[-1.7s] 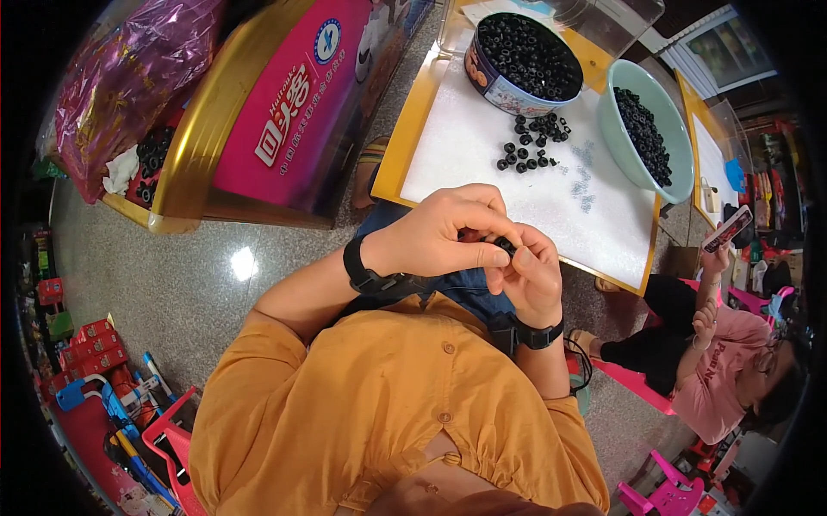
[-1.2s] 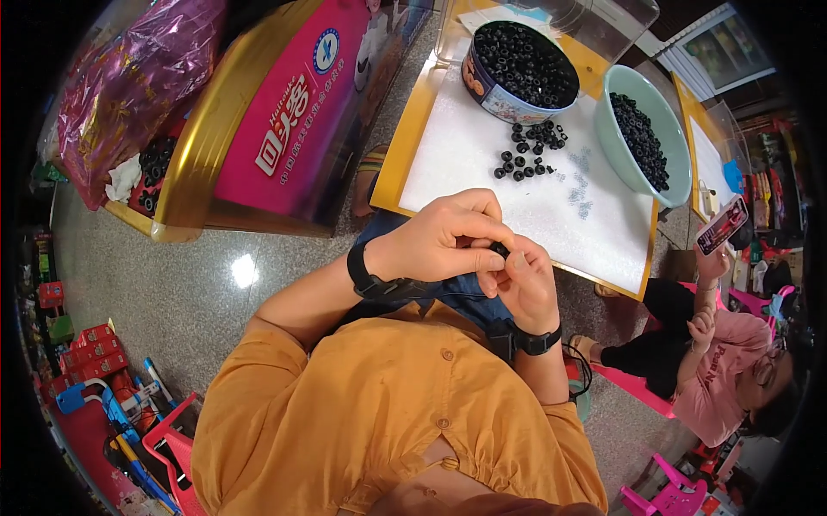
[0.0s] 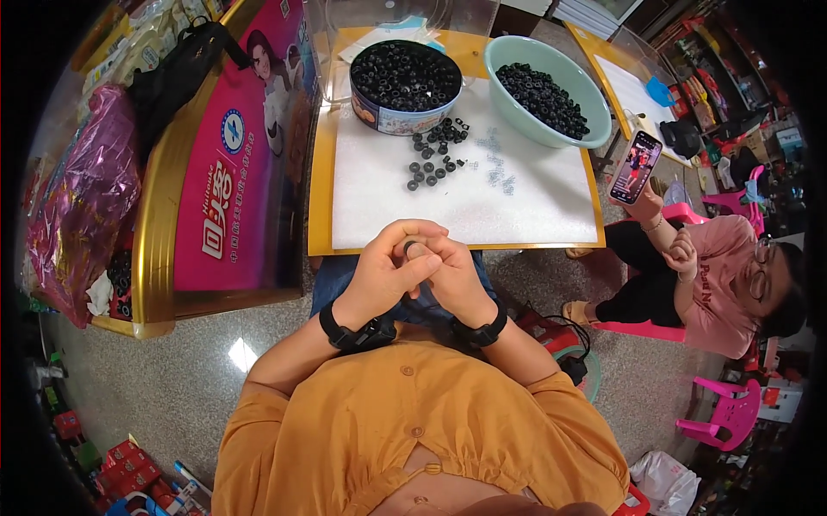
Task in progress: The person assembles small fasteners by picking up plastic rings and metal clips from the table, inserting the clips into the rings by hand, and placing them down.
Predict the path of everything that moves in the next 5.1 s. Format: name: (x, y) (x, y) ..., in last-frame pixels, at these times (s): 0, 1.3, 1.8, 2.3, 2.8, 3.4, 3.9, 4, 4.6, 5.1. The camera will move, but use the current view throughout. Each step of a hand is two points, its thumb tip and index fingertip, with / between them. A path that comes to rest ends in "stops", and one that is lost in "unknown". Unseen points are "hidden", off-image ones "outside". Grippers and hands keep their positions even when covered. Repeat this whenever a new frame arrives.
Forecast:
black plastic ring: hidden hidden (447, 153) (425, 190) (419, 203) (417, 210) (416, 209) (418, 208) (422, 215) (413, 203)
small black plastic insert: hidden hidden hidden hidden hidden (471, 126) (455, 150) (451, 156) (418, 207) (437, 190)
left hand: (433, 257)/(436, 230) (339, 388)/(336, 384) (409, 202)/(416, 192) (418, 195)/(427, 182) (417, 209)/(421, 197) (416, 217)/(421, 203) (414, 215)/(419, 202) (414, 213)/(420, 199) (425, 230)/(426, 203) (416, 213)/(420, 198)
right hand: (413, 251)/(398, 253) (464, 150)/(462, 145) (447, 156)/(451, 150) (434, 198)/(430, 188) (480, 128)/(478, 125) (477, 133)/(478, 130) (452, 179)/(447, 174) (450, 190)/(445, 183) (436, 217)/(434, 205) (452, 199)/(451, 192)

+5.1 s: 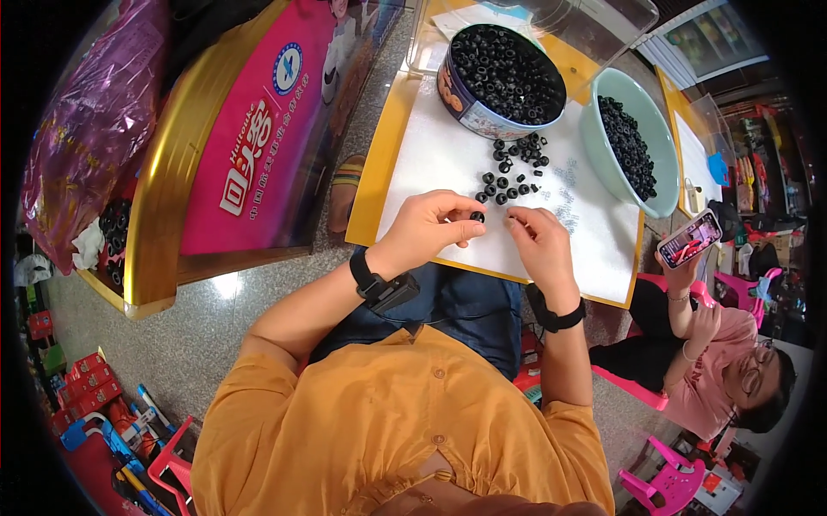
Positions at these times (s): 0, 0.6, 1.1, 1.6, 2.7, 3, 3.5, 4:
black plastic ring: (477, 217) (476, 217) (477, 217) (477, 217) (483, 246) (490, 252) (497, 254) (490, 232)
left hand: (477, 229)/(485, 213) (477, 230)/(484, 212) (477, 231)/(485, 212) (479, 230)/(485, 213) (484, 257)/(498, 243) (487, 268)/(505, 247) (491, 265)/(506, 245) (489, 246)/(501, 227)
right hand: (513, 222)/(513, 213) (552, 192)/(550, 190) (573, 193)/(568, 186) (554, 194)/(552, 192) (496, 245)/(505, 239) (501, 252)/(500, 246) (509, 256)/(513, 254) (524, 222)/(523, 208)

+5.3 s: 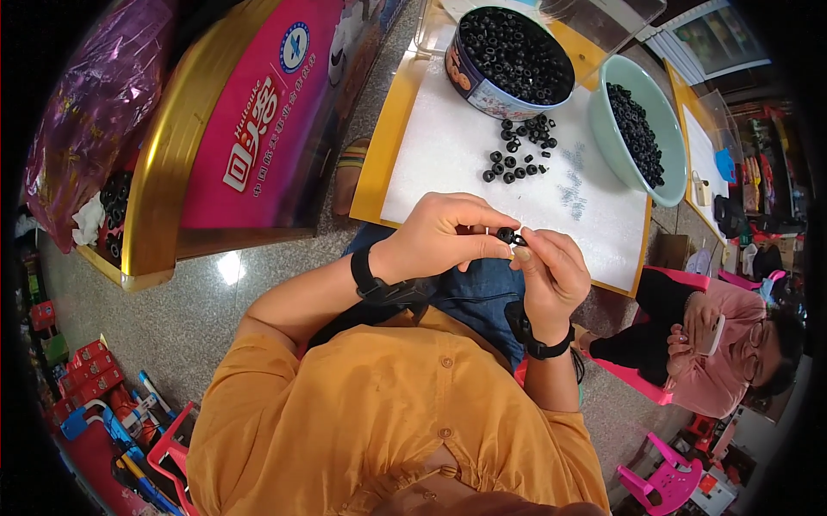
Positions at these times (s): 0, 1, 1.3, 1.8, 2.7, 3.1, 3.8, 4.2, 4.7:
black plastic ring: (505, 235) (509, 253) (510, 264) (505, 267) (503, 303) (521, 371) hidden hidden hidden
small black plastic insert: (519, 240) (521, 254) (520, 269) hidden hidden hidden hidden hidden hidden
black plastic ring: (552, 142) (552, 142) (552, 142) (552, 142) (552, 142) (552, 142) (552, 142) (554, 142) (505, 212)
left hand: (504, 248)/(515, 228) (505, 267)/(520, 245) (502, 277)/(523, 250) (504, 280)/(524, 261) (545, 331)/(560, 290) (565, 354)/(585, 348) (502, 220)/(501, 201) (495, 217)/(499, 211) (496, 224)/(509, 199)
right hand: (517, 247)/(522, 230) (526, 260)/(525, 237) (530, 272)/(500, 247) (521, 270)/(492, 253) (493, 331)/(482, 284) (503, 309)/(507, 277) (629, 142)/(640, 121) (556, 148)/(556, 140) (517, 206)/(497, 216)

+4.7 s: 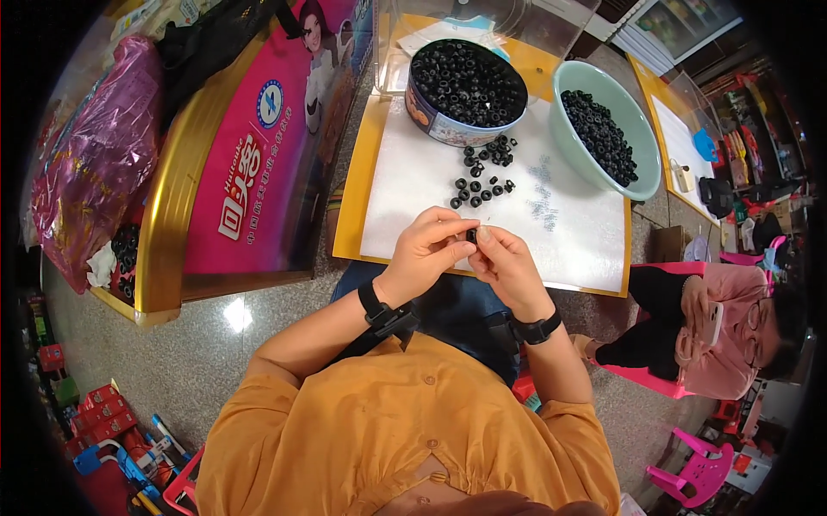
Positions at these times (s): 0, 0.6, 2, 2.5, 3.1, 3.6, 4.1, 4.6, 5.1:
black plastic ring: (472, 235) (462, 231) (467, 231) (469, 232) (455, 216) (461, 213) (467, 211) (475, 210) (454, 239)
small black plastic insert: (492, 179) (492, 179) (492, 179) (492, 179) (492, 179) hidden hidden hidden (484, 266)
left hand: (467, 248)/(476, 223) (460, 239)/(467, 221) (468, 242)/(472, 225) (470, 245)/(472, 227) (457, 224)/(461, 209) (473, 230)/(477, 214) (471, 220)/(475, 202) (469, 219)/(475, 202) (454, 246)/(469, 221)
right hand: (484, 228)/(467, 240) (542, 188)/(542, 185) (520, 206)/(518, 200) (483, 234)/(482, 229) (474, 258)/(477, 250) (546, 196)/(545, 194) (501, 169)/(504, 165) (502, 176)/(505, 168) (500, 255)/(489, 243)

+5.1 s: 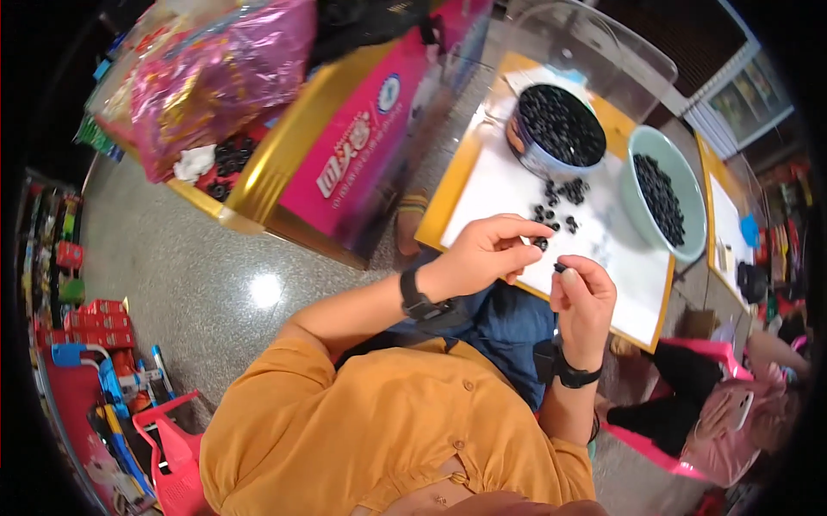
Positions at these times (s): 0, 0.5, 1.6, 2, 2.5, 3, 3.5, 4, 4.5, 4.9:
black plastic ring: (540, 243) (533, 271) (528, 279) (524, 276) (525, 284) (525, 280) (524, 279) (524, 277) (525, 281) (524, 271)
small black plastic insert: (561, 268) (545, 274) (534, 281) (533, 282) (533, 283) (532, 284) (530, 284) (531, 280) hidden hidden
left hand: (534, 253)/(550, 236) (527, 282)/(542, 260) (523, 287)/(539, 267) (524, 288)/(534, 269) (523, 293)/(534, 276) (519, 291)/(536, 273) (520, 291)/(538, 275) (519, 283)/(531, 266) (519, 288)/(537, 269) (523, 282)/(541, 253)
right hand: (568, 271)/(562, 259) (553, 276)/(548, 270) (549, 271)/(520, 268) (545, 269)/(519, 265) (544, 278)/(511, 280) (548, 276)/(511, 275) (549, 280)/(508, 277) (545, 271)/(524, 283) (546, 278)/(517, 277) (538, 271)/(512, 266)

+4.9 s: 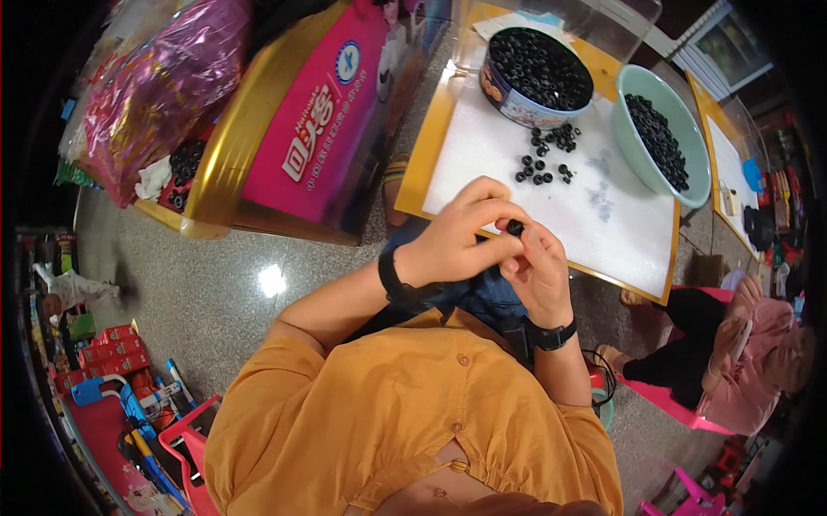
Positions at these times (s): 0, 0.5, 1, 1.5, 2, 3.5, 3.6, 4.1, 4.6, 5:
left hand: (515, 241)/(530, 206) (529, 248)/(522, 229) (528, 236)/(525, 221) (522, 244)/(523, 214) (512, 213)/(514, 196) (503, 201)/(505, 194) (502, 201)/(504, 194) (504, 204)/(503, 198) (525, 187)/(526, 177) (531, 182)/(537, 175)
right hand: (530, 226)/(501, 223) (515, 235)/(501, 242) (513, 230)/(508, 243) (519, 227)/(499, 226) (668, 163)/(678, 152) (590, 171)/(586, 165) (592, 164)/(589, 160) (580, 187)/(579, 181) (560, 217)/(561, 211) (559, 220)/(560, 213)

